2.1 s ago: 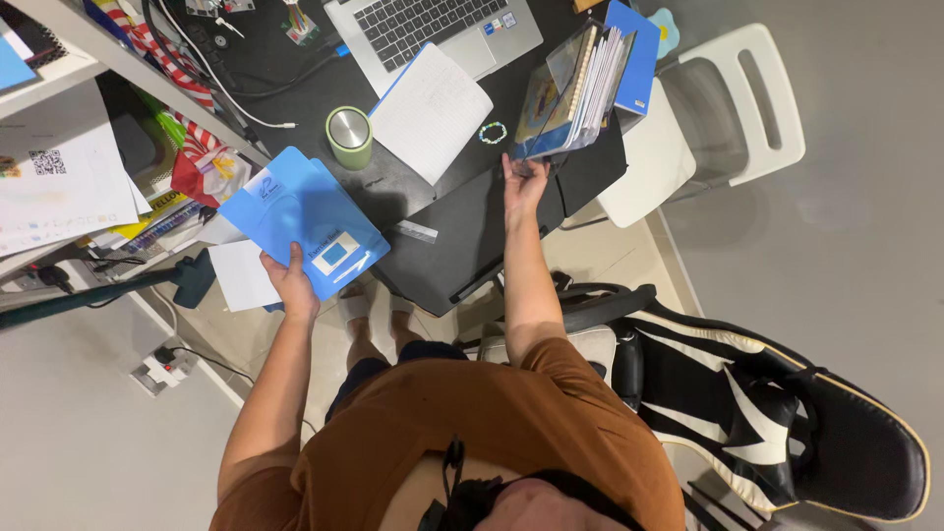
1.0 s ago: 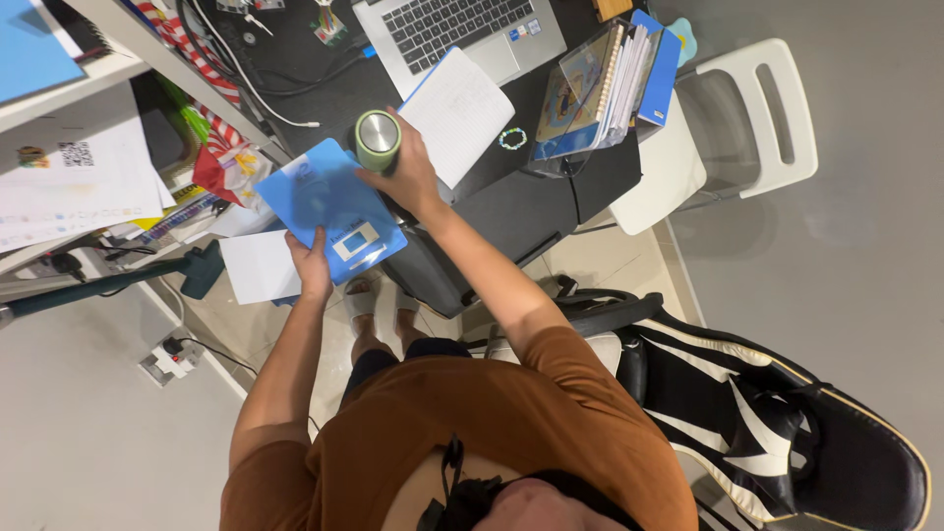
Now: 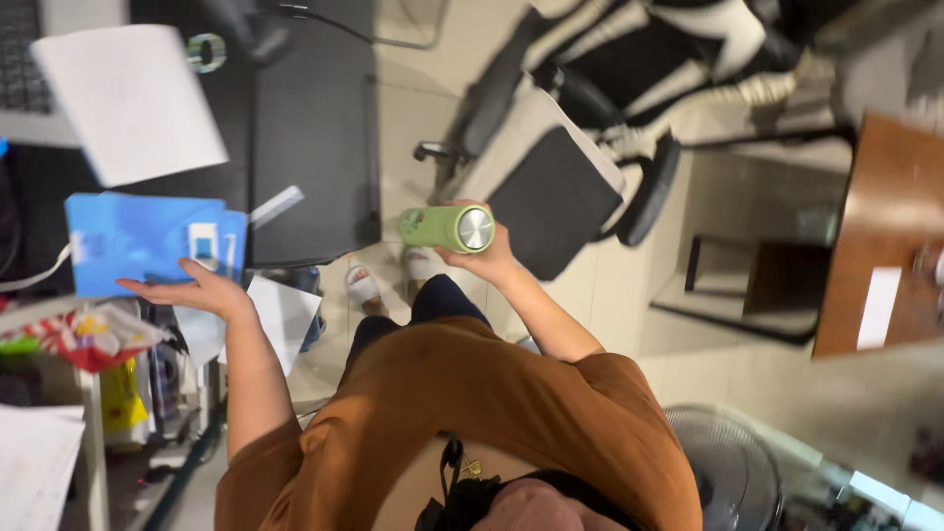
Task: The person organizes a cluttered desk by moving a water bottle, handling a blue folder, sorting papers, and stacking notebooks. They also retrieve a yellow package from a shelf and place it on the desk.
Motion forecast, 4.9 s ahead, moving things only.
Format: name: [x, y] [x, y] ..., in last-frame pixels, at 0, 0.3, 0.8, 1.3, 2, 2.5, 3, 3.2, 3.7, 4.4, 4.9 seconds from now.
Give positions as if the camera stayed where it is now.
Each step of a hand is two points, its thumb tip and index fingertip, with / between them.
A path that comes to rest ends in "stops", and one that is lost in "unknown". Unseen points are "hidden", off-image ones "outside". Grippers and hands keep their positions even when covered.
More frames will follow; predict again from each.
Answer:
green water bottle: [447, 227] [579, 265] [749, 322] [829, 314] [915, 266] outside [940, 253] outside hidden hidden hidden
stack of blue exercise books: [155, 243] [177, 244] stops
left hand: [182, 261]/[122, 284] [386, 219]/[353, 196] [624, 264]/[625, 242] [684, 237]/[686, 220] [765, 195]/[764, 180] [828, 205]/[825, 190] [835, 197]/[829, 183] [823, 196]/[816, 182] [720, 243]/[707, 231] [622, 289]/[608, 283] [481, 381]/[465, 378]
right hand: [438, 250]/[449, 211] [568, 281]/[594, 252] [737, 324]/[749, 321] [819, 309]/[827, 316] [903, 261]/[916, 276] [936, 249]/outside [925, 243]/outside [867, 228]/[890, 228] [751, 203]/[750, 186] [664, 242]/[651, 235] [539, 314]/[525, 310]

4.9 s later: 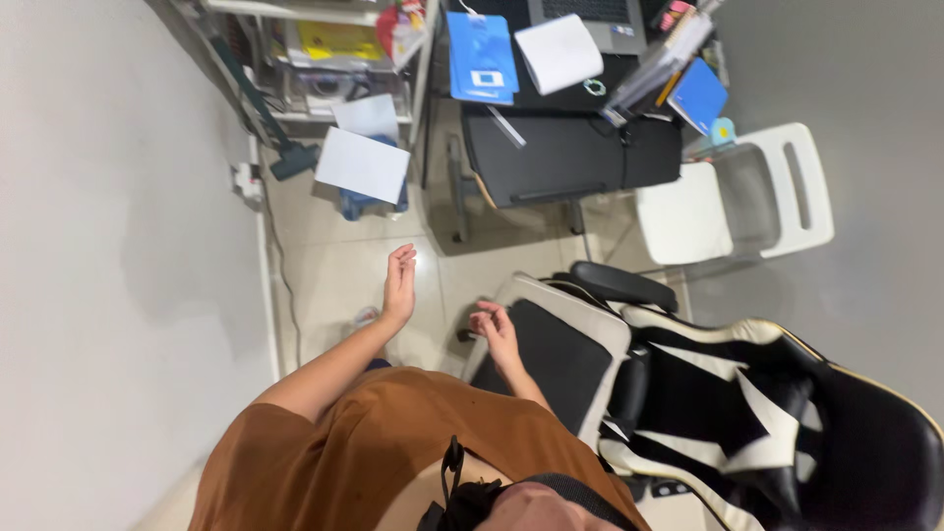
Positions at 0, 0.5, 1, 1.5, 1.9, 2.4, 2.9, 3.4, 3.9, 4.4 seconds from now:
handheld game console: hidden hidden hidden outside outside outside outside outside outside [396, 36]
left hand: [410, 263]/[410, 248] [309, 186]/[308, 177] [260, 104]/[256, 98] [200, 25]/[204, 22] outside outside outside outside outside outside
right hand: [482, 316]/[480, 305] [449, 211]/[444, 205] [406, 19]/[402, 14] outside outside outside outside outside [405, 3]/outside [421, 21]/[418, 27]

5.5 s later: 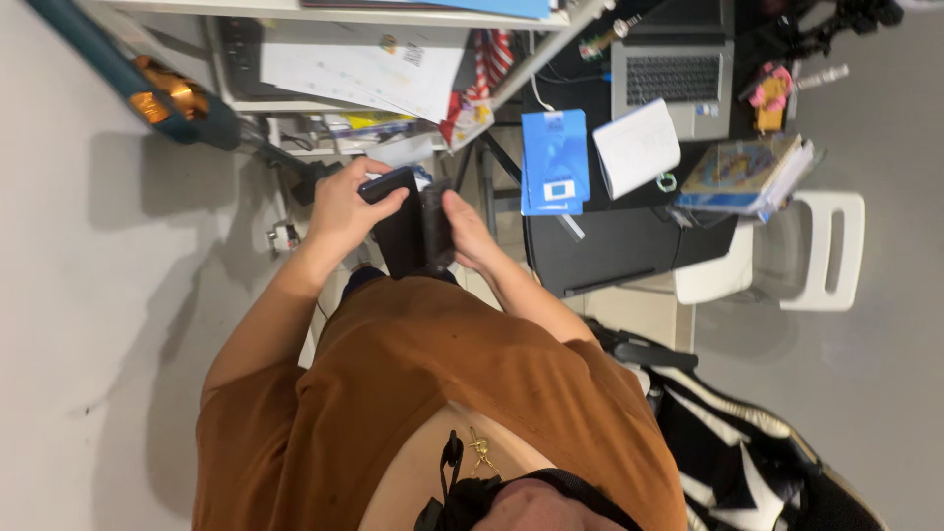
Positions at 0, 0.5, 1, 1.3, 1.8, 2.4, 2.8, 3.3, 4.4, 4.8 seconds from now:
stack of blue exercise books: [555, 162] [555, 162] [564, 149] [567, 153] [573, 164] [613, 147] [617, 145] [632, 150] [660, 156] [709, 141]
blue exercise book: [637, 148] [637, 148] [637, 148] [637, 148] [637, 148] [637, 148] [640, 146] [641, 142] [696, 153] [738, 149]
handheld game console: [437, 227] [483, 231] [607, 203] [626, 170] [580, 138] [579, 130] stops
flat black case: [398, 224] [457, 227] [591, 197] [606, 164] [564, 132] [566, 123] stops
left hand: [402, 190]/[384, 171] [432, 175]/[432, 166] [523, 184]/[501, 176] [534, 183]/[513, 173] [519, 203]/[501, 192] [539, 195]/[527, 177] [538, 192]/[526, 174] [545, 194]/[535, 177] [556, 196]/[549, 172] [584, 192]/[594, 179]
right hand: [446, 185]/[420, 189] [479, 221]/[471, 209] [614, 191]/[603, 186] [629, 160]/[623, 155] [581, 126]/[585, 121] [581, 127]/[608, 106] [605, 186]/[641, 155] [614, 198]/[641, 173] [693, 198]/[697, 192] [725, 207]/[731, 200]

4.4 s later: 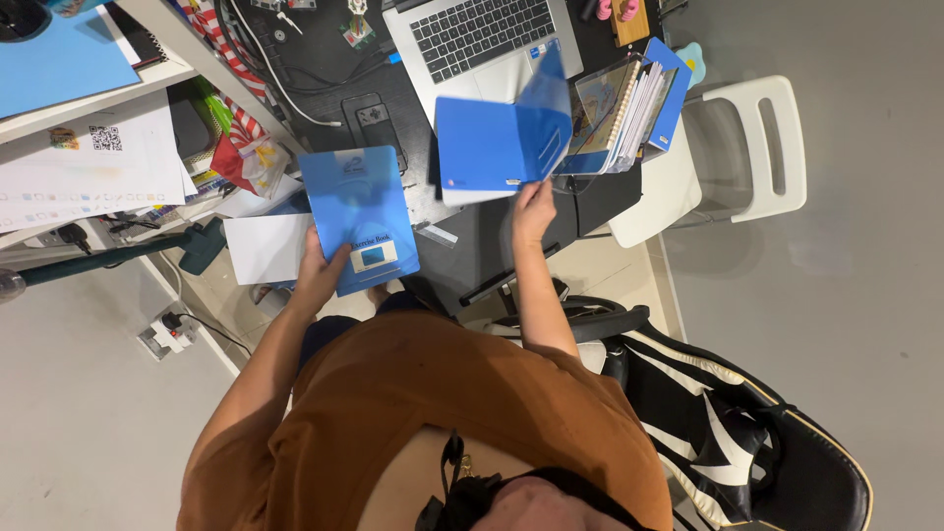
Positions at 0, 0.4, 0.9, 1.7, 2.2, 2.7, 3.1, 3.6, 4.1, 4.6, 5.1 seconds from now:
stack of blue exercise books: [360, 218] [376, 203] [312, 165] [213, 319] [391, 230] [306, 247] stops
blue exercise book: [504, 136] [510, 140] [404, 166] [318, 261] [452, 203] [418, 159] stops
printed papers with QR code: [86, 162] [86, 162] [86, 162] [86, 162] [86, 162] [82, 167] [106, 172] [150, 167] [198, 189] [219, 196] [287, 227]
left hand: [348, 247]/[333, 220] [371, 237]/[380, 217] [385, 214]/[372, 199] [249, 289]/[216, 252] [150, 212]/[107, 171] [123, 200]/[117, 165] [120, 220]/[113, 186] outside outside outside [43, 244]/[54, 232]
right hand: [536, 181]/[540, 171] [554, 195]/[559, 183] [424, 240]/[431, 218] [334, 260]/[331, 235] [462, 209]/[480, 201] [391, 219]/[405, 202] [174, 165]/[177, 172] [190, 194]/[186, 178] [254, 222]/[248, 206] [275, 234]/[269, 216] [337, 249]/[332, 236]

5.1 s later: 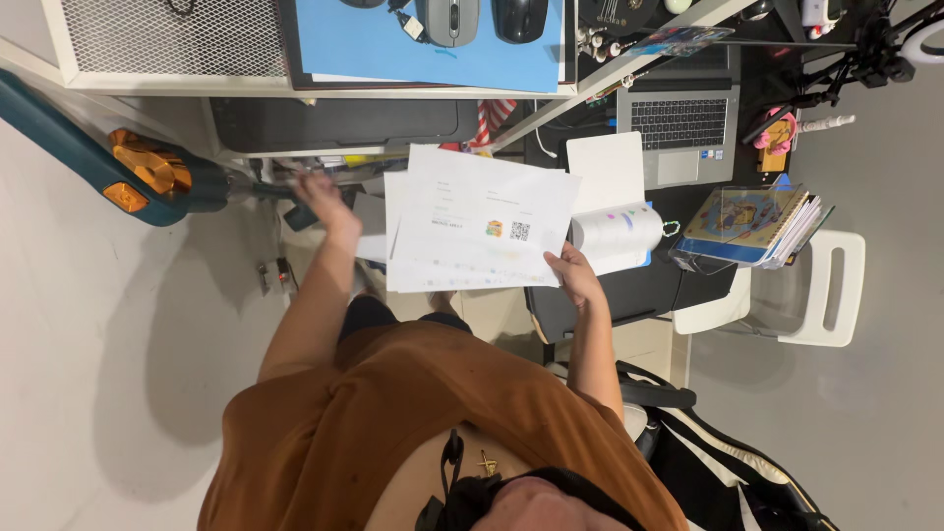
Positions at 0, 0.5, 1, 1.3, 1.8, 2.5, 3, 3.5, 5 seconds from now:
printed papers with QR code: [481, 221] [480, 233] [475, 240] [478, 235] [544, 221] [655, 211] [662, 200] [668, 238] [414, 126]
left hand: [303, 168]/[300, 160] [314, 150]/[331, 142] [315, 88]/[294, 59] [320, 74]/[298, 59] [487, 207]/[490, 202] [600, 207]/[613, 190] [627, 189]/[626, 170] [632, 233]/[652, 237] [365, 95]/[342, 74]
right hand: [546, 254]/[539, 242] [546, 262]/[540, 250] [544, 260]/[536, 250] [545, 260]/[537, 249] [598, 261]/[593, 247] [656, 248]/[669, 238] [670, 239]/[688, 231] [695, 265]/[722, 235] [399, 141]/[396, 143]

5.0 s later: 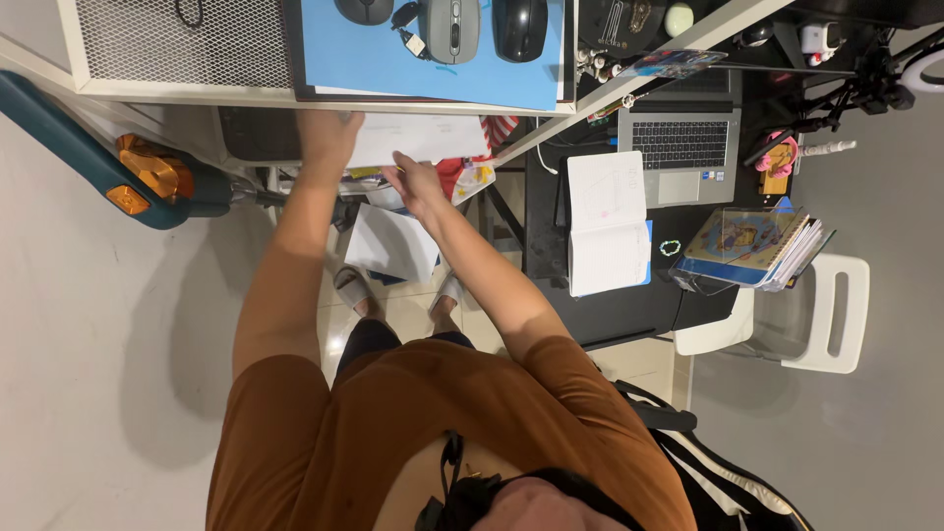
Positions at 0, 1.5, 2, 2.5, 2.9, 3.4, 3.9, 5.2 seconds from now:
blue exercise book: [609, 223] [609, 217] [610, 216] [633, 266] [635, 285] [594, 334] [589, 322] [645, 264]
printed papers with QR code: [410, 139] [405, 119] [405, 119] [405, 119] [405, 119] [405, 119] [405, 119] hidden
left hand: [362, 107]/[340, 86] [566, 215]/[552, 196] [574, 218]/[559, 195] [581, 274]/[607, 269] [586, 295]/[602, 285] [576, 327]/[575, 303] [565, 316]/[561, 293] [614, 273]/[602, 256]
right hand: [397, 153]/[393, 155] [610, 278]/[604, 281] [603, 278]/[597, 282] [633, 294]/[598, 280] [625, 298]/[634, 294] [596, 345]/[600, 331] [609, 326]/[610, 314] [704, 127]/[722, 123]

